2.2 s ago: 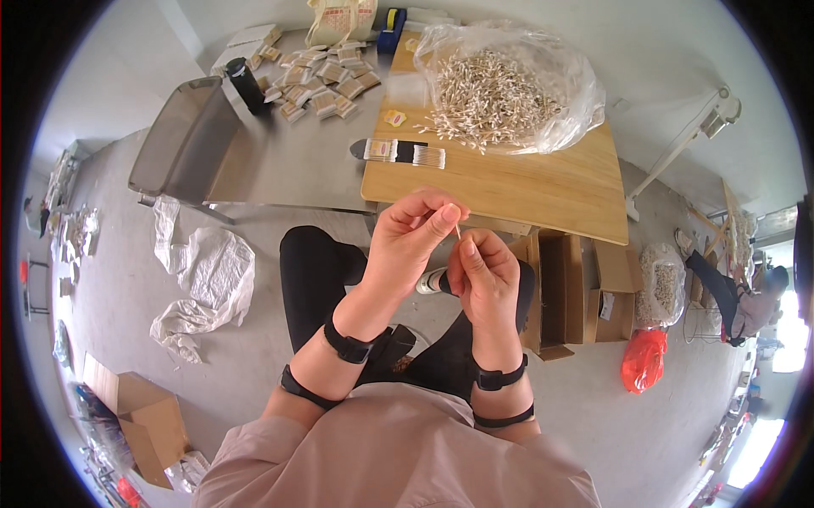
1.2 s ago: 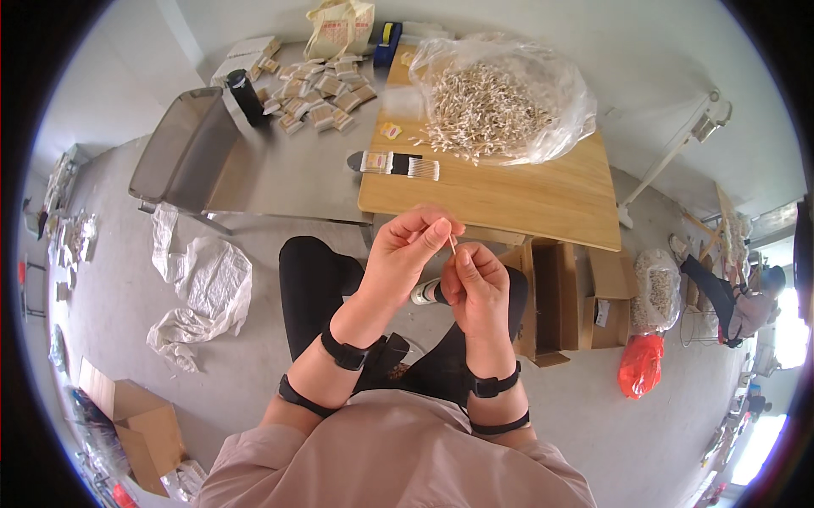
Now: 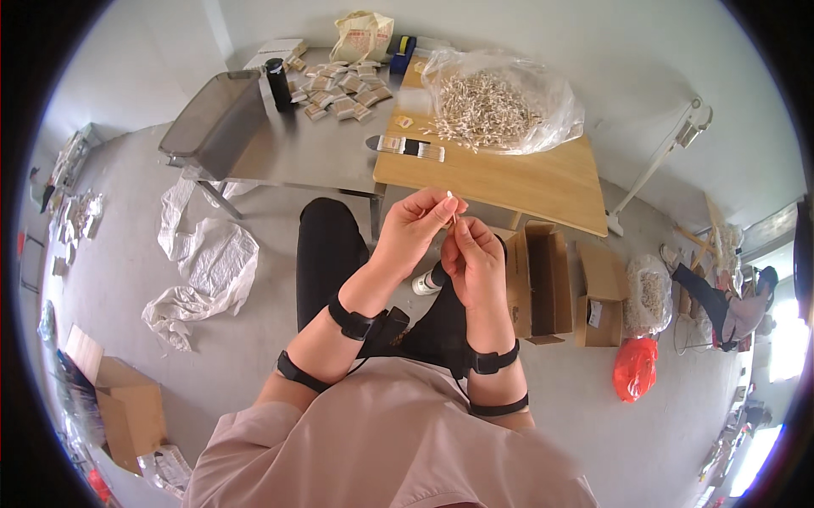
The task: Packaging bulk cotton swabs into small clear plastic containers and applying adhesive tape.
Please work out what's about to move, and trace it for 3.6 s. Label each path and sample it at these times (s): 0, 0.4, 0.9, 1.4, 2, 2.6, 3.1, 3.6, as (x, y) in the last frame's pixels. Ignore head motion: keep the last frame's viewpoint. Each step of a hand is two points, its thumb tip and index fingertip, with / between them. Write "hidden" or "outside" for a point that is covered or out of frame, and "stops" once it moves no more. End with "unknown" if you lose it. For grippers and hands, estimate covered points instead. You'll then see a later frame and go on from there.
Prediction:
single cotton swab: (453, 211) (478, 201) (467, 198) hidden hidden hidden hidden hidden
row of cotton swabs: (432, 152) (432, 152) (432, 152) (432, 152) (430, 143) (431, 134) (434, 147) (434, 147)
left hand: (449, 199)/(458, 206) (435, 218)/(435, 224) (402, 196)/(410, 199) (409, 148)/(414, 145) (412, 133)/(423, 134) (414, 131)/(427, 129) stops
right hand: (462, 220)/(450, 231) (486, 211)/(479, 213) (465, 196)/(465, 198) (443, 177)/(445, 175) (452, 144)/(446, 144) (469, 151)/(456, 152) (452, 167)/(447, 171) (452, 165)/(447, 169)

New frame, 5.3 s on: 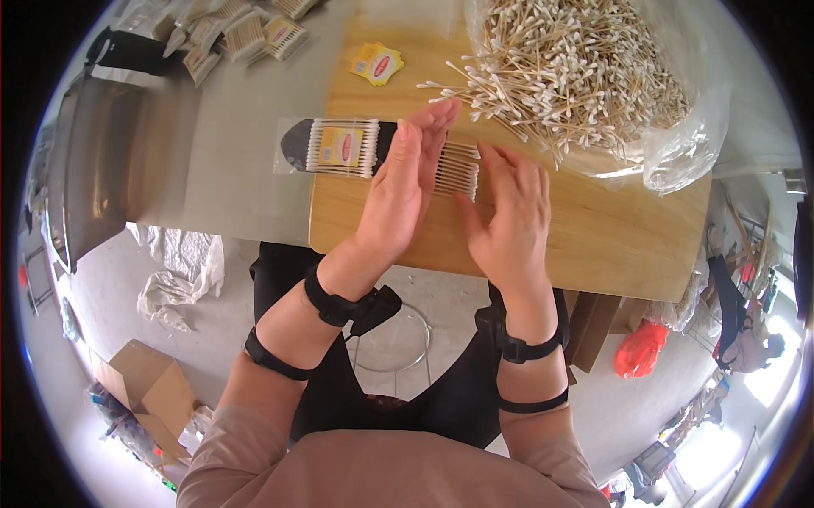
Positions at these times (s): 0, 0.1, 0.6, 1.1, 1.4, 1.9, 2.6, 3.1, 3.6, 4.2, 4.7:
row of cotton swabs: (454, 170) (452, 170) (445, 158) (422, 153) (409, 150) (398, 147) (394, 150) hidden hidden hidden hidden
clear swab packet with yellow label: (341, 147) (341, 147) (362, 147) (366, 146) (364, 146) (363, 147) (341, 147) (342, 146) (389, 145) (332, 143) (339, 146)
left hand: (401, 123)/(448, 101) (404, 124)/(452, 102) (358, 114)/(365, 82) (364, 140)/(356, 93) (365, 140)/(357, 93) (362, 138)/(355, 93) (251, 110)/(314, 74) (259, 116)/(321, 80) (402, 174)/(391, 108) (429, 156)/(435, 117) (444, 156)/(455, 131)
right hand: (477, 183)/(483, 152) (458, 192)/(476, 140) (455, 185)/(469, 139) unknown

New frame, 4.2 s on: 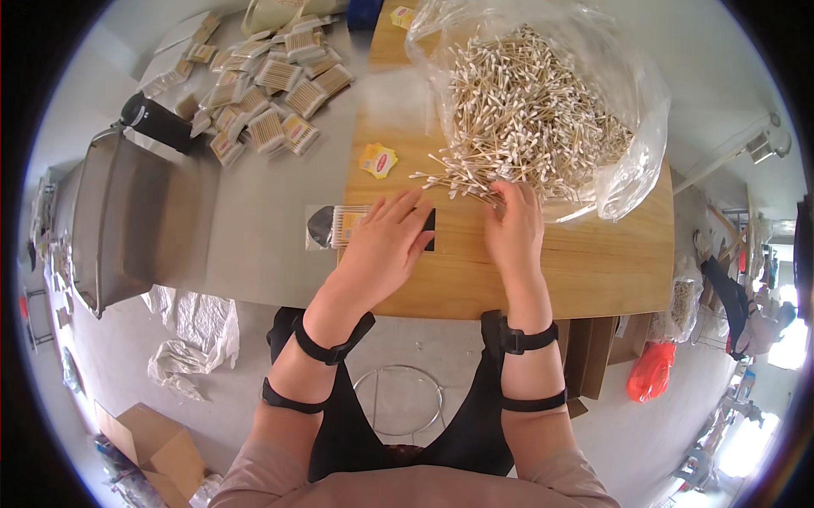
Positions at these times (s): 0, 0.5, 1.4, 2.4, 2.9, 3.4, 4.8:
row of cotton swabs: hidden (454, 225) (463, 238) (464, 240) (454, 236) (453, 233) (446, 240)
left hand: (423, 231)/(424, 200) (434, 230)/(440, 209) (438, 242)/(440, 234) (441, 240)/(442, 233) (431, 231)/(435, 221) (433, 232)/(441, 218) (399, 220)/(429, 190)
right hand: (491, 208)/(497, 188) (468, 232)/(469, 221) (472, 246)/(475, 236) (481, 250)/(488, 240) (480, 237)/(484, 228) (476, 229)/(479, 226) (501, 221)/(474, 214)

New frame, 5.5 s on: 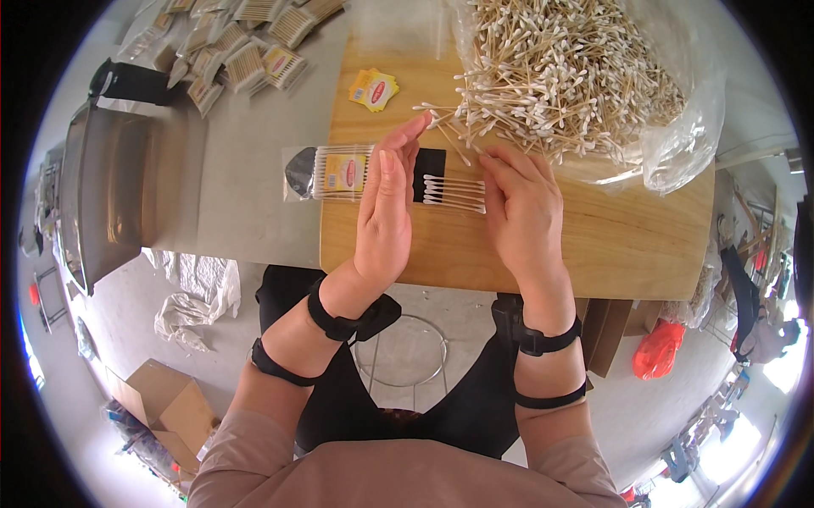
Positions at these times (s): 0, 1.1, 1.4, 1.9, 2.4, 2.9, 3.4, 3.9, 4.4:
row of cotton swabs: (454, 193) (463, 193) (475, 187) (473, 194) (457, 198) (459, 196) (469, 207) (469, 210) (461, 208)
left hand: (384, 153)/(420, 119) (424, 158)/(438, 133) (446, 179)/(461, 157) (445, 183)/(454, 162) (421, 188)/(430, 166) (411, 200)/(433, 178) (442, 210)/(474, 178) (457, 196)/(466, 185) (442, 177)/(451, 159)
right hand: (493, 176)/(484, 153) (500, 185)/(503, 180) (511, 173)/(507, 167) (510, 179)/(516, 175) (493, 184)/(494, 180) (495, 172)/(494, 159) (506, 169)/(516, 156) (516, 173)/(523, 174) (488, 188)/(491, 187)

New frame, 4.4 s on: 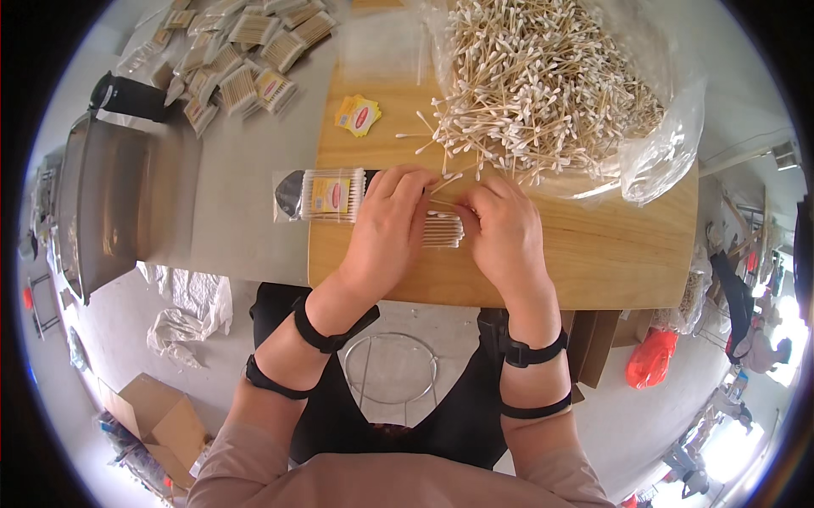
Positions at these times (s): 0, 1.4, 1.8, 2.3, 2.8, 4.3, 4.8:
left hand: (423, 197)/(431, 180) (377, 175)/(414, 158) (371, 179)/(415, 152) (377, 185)/(419, 158) (377, 185)/(418, 153) unknown
right hand: (468, 207)/(471, 206) (493, 191)/(477, 183) (498, 190)/(463, 170) (504, 200)/(462, 171) (526, 199)/(480, 169) (472, 225)/(467, 241) (476, 219)/(465, 230)

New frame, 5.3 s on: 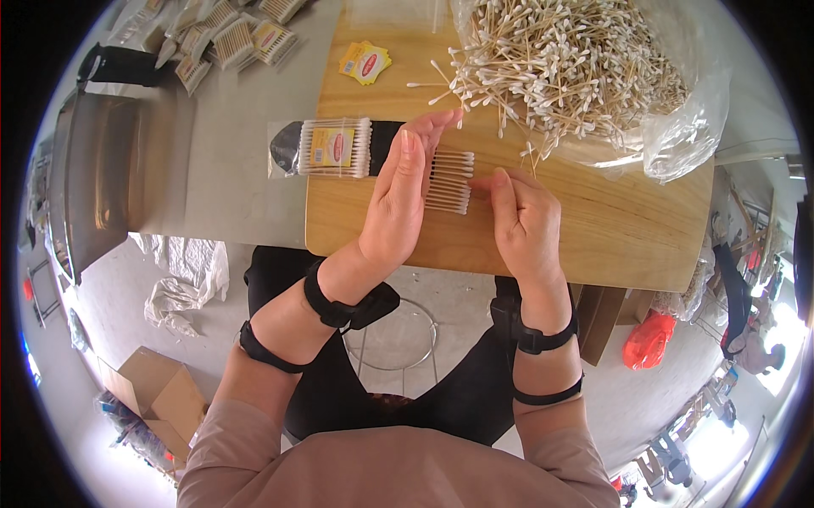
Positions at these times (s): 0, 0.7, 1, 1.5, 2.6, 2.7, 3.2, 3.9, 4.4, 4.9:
clear swab packet with yellow label: (333, 147) (333, 147) (333, 147) (333, 147) (351, 145) (351, 145) (350, 146) (328, 148) (323, 149) hidden
row of cotton swabs: (448, 182) (447, 181) (438, 175) (440, 176) (399, 151) (394, 148) (393, 148) stops
right hand: (492, 174)/(478, 184) (457, 200)/(465, 149) (450, 202)/(459, 146) (453, 196)/(458, 145) unknown

